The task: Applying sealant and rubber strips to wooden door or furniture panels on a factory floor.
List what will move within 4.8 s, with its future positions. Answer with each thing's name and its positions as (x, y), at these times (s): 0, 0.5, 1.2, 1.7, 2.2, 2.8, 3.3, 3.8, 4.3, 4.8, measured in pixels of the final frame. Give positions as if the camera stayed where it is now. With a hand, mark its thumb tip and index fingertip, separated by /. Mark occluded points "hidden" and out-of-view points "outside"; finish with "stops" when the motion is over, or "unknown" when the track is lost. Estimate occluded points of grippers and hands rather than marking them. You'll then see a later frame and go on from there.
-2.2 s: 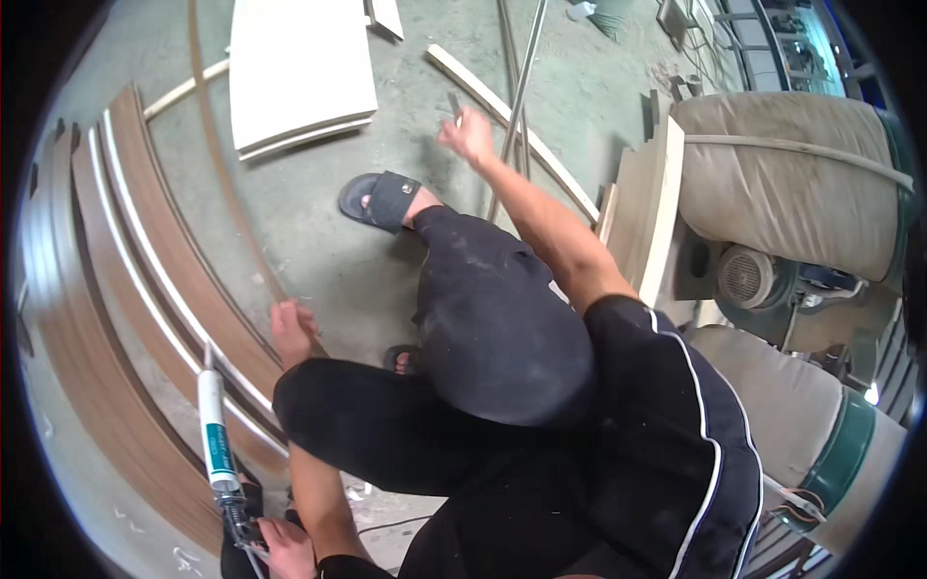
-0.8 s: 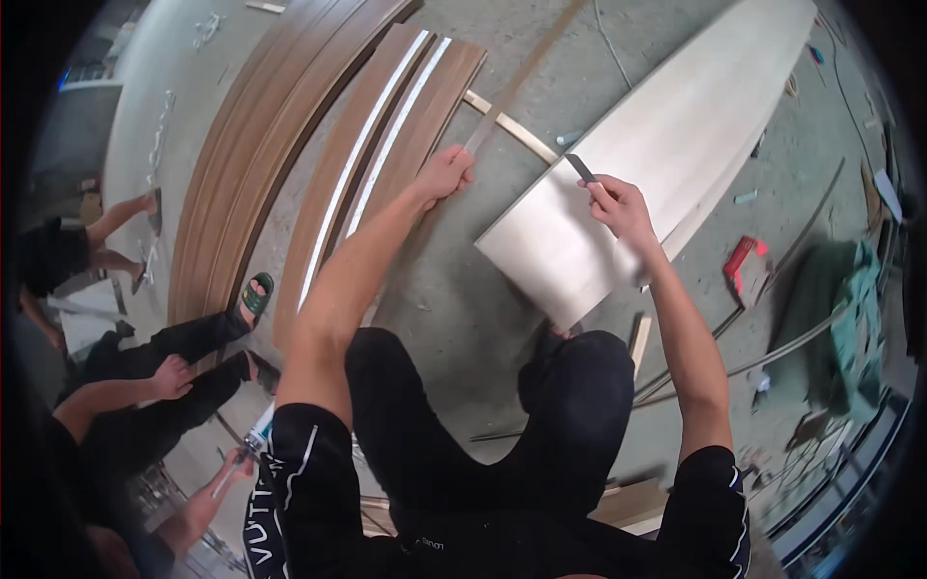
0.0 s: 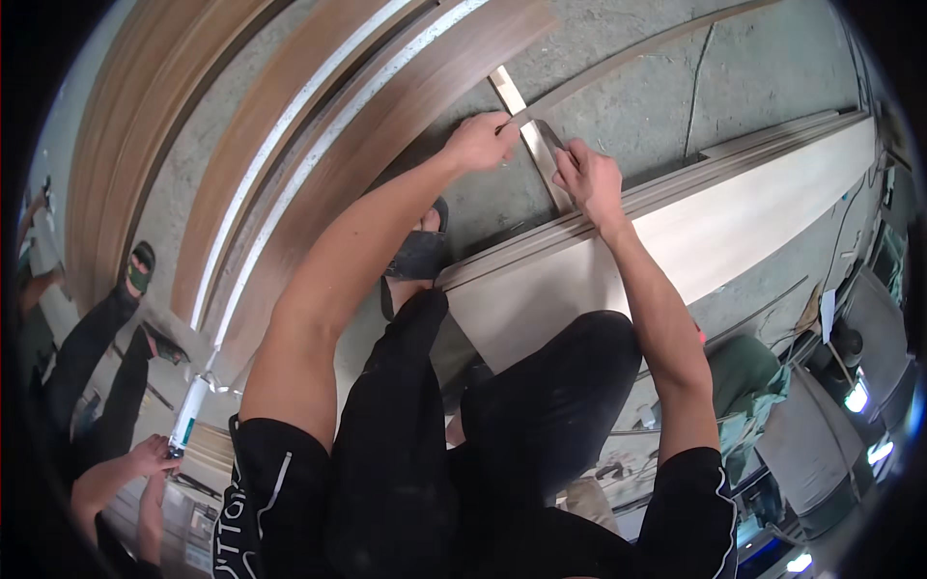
small flat-bladed knife: (552, 139) (542, 124) (538, 122) (535, 127) (537, 122) (541, 137) (539, 117) stops
right hand: (558, 155)/(569, 164) (541, 142)/(554, 148) (541, 138)/(553, 146) (537, 139)/(555, 145) (539, 142)/(557, 144) (549, 158)/(561, 157) (541, 136)/(562, 143) (540, 135)/(553, 137) (544, 131)/(541, 136) (543, 131)/(544, 140)

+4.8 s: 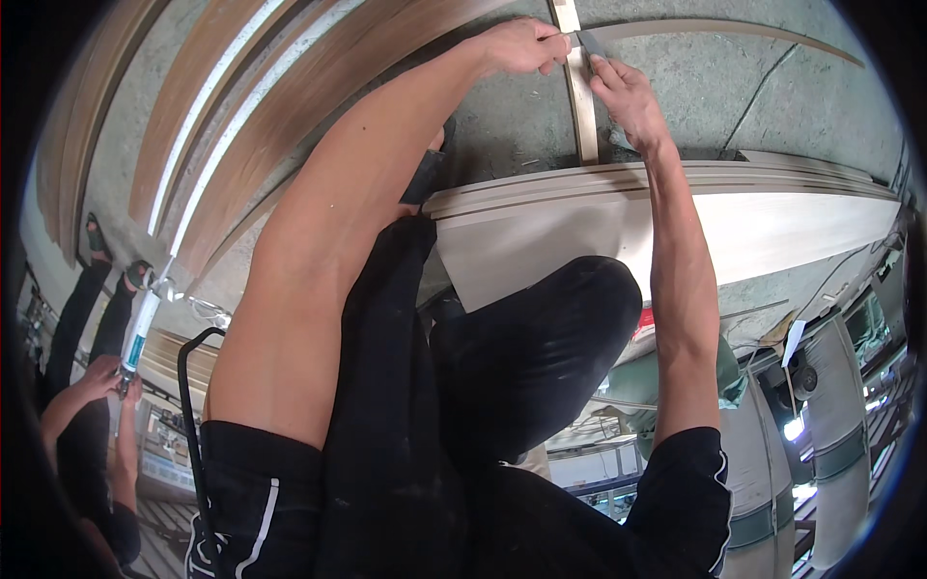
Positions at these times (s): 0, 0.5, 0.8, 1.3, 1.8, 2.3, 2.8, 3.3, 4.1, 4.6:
small flat-bladed knife: (591, 48) (590, 47) (590, 47) (585, 48) (593, 77) (729, 66) (729, 39) (586, 52) (584, 46) (582, 43)
long brown edging strip: (558, 36) (557, 36) (558, 36) (561, 35) (570, 42) (617, 92) (627, 60) (561, 33) stops
left hand: (573, 45)/(559, 64) (573, 44)/(559, 65) (578, 44)/(559, 62) (569, 38)/(553, 62) (570, 37)/(556, 55) (607, 102)/(604, 108) (601, 76)/(591, 88) (564, 46)/(546, 60) (567, 41)/(542, 53) (567, 41)/(550, 51)
right hand: (590, 67)/(587, 77) (589, 65)/(587, 81) (589, 63)/(589, 81) (586, 84)/(597, 85) (589, 90)/(604, 99) (697, 55)/(685, 59) (701, 36)/(683, 44) (581, 71)/(593, 78) (583, 60)/(595, 73) (583, 59)/(596, 72)

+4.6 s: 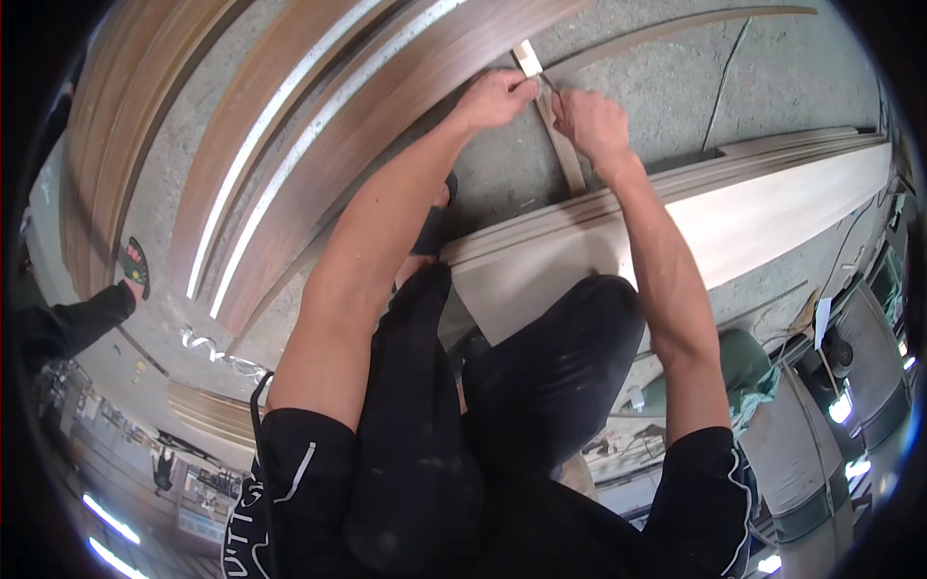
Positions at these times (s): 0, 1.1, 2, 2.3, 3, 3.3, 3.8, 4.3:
small flat-bladed knife: (552, 87) (772, 103) hidden hidden hidden hidden (577, 174) (588, 48)
long brown edging strip: (529, 80) (647, 177) hidden hidden (455, 460) (287, 434) (321, 292) (329, 255)
brown edging strip piece: hidden hidden hidden hidden hidden hidden (240, 172) (313, 96)
left hand: (538, 88)/(527, 99) (636, 217)/(627, 218) unknown
right hand: (554, 101)/(569, 111) (751, 100)/(723, 103) unknown

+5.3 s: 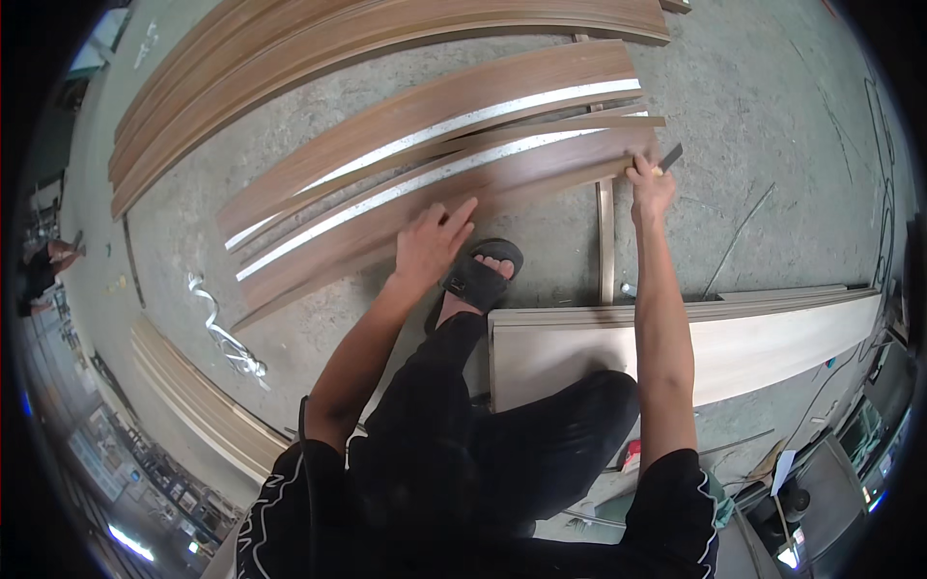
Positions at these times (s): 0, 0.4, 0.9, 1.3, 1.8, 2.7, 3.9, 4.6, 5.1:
small flat-bladed knife: (669, 159) (671, 137) (696, 118) (721, 99) (708, 106) (678, 122) (677, 116) (663, 128) hidden
long brown edging strip: (420, 239) (430, 227) (394, 268) (401, 257) (417, 251) (432, 215) (423, 212) (439, 194) (468, 188)
brown edging strip piece: (442, 148) (442, 148) (433, 148) (439, 134) (427, 153) (423, 143) stops
left hand: (468, 234)/(471, 209) (467, 212)/(480, 197) (472, 246)/(475, 230) (498, 244)/(495, 233) (506, 242)/(507, 227) (476, 203)/(476, 182) (277, 261)/(264, 278) (270, 263)/(258, 282) (279, 275)/(273, 283)
right hand: (633, 159)/(642, 168) (642, 133)/(648, 142) (658, 121)/(658, 110) (682, 96)/(681, 83) (659, 75)/(655, 62) (645, 128)/(649, 139) (650, 131)/(660, 125) (648, 136)/(652, 131) (642, 137)/(646, 125)

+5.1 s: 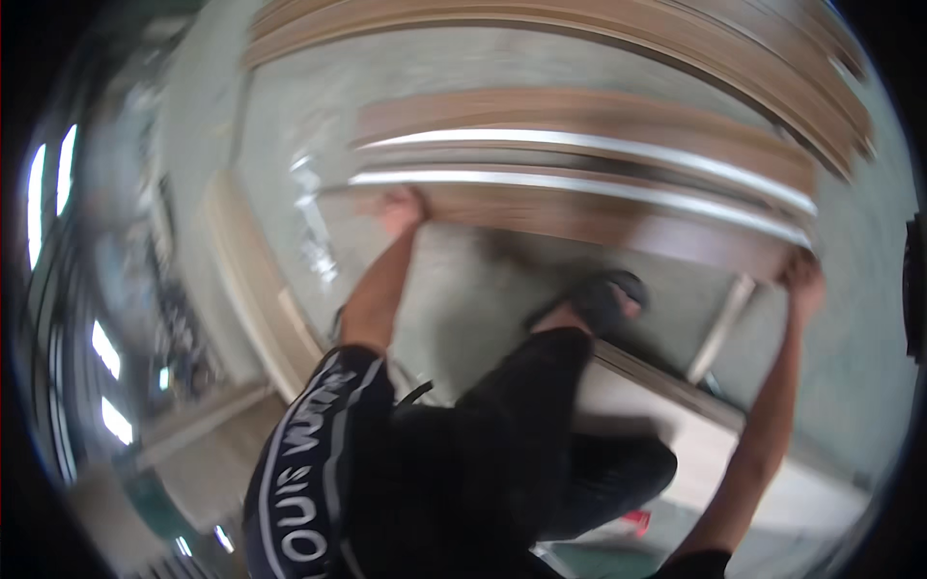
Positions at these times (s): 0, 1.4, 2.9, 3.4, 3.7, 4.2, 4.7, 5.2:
small flat-bladed knife: hidden (655, 287) (333, 201) stops
long brown edging strip: (594, 203) (488, 172) (397, 191) (389, 188) (388, 189) (390, 187) (383, 187) (392, 187)
left hand: (357, 201)/(346, 205) (295, 203)/(295, 187) (327, 196)/(329, 197) (325, 197)/(327, 199) (325, 196)/(327, 200) (327, 196)/(329, 199) (323, 196)/(326, 200) (325, 197)/(336, 193)
right hand: (759, 231)/(765, 220) (618, 304)/(616, 297) (329, 214)/(341, 221) stops

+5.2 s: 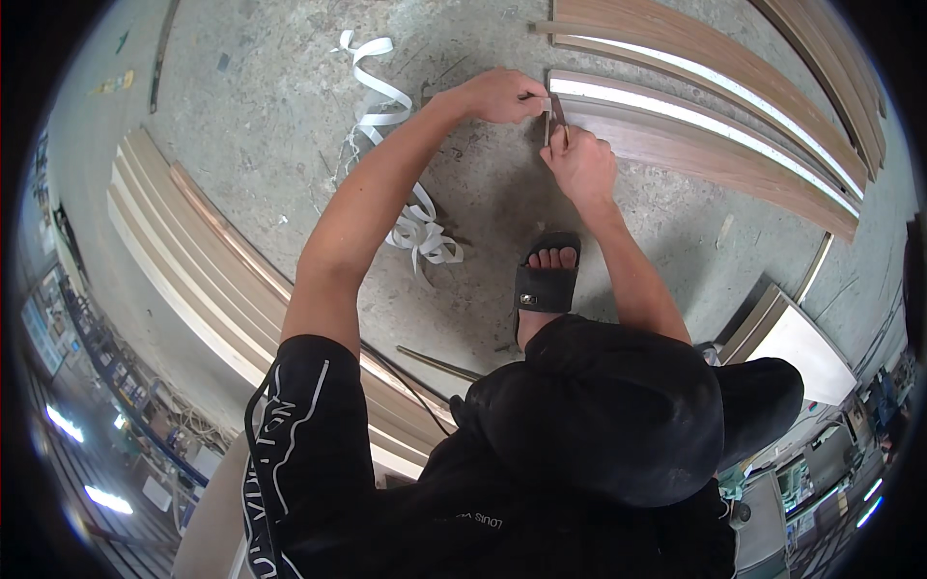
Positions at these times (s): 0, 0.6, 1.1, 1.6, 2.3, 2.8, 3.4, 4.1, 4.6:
small flat-bladed knife: (559, 114) (612, 75) (859, 297) (825, 330) (813, 319) (812, 314) (803, 262) stops
long brown edging strip: (723, 139) (735, 149) (816, 198) (887, 279) (840, 282) stops
left hand: (539, 106)/(539, 104) (545, 106)/(529, 109) (709, 176)/(708, 161) (873, 307)/(868, 283) (804, 259)/(800, 252) stops
right hand: (549, 135)/(560, 148) (608, 105)/(621, 118) (844, 296)/(841, 295) (819, 333)/(810, 332) (809, 328)/(804, 330) (807, 317)/(806, 318) (799, 272)/(796, 279) stops

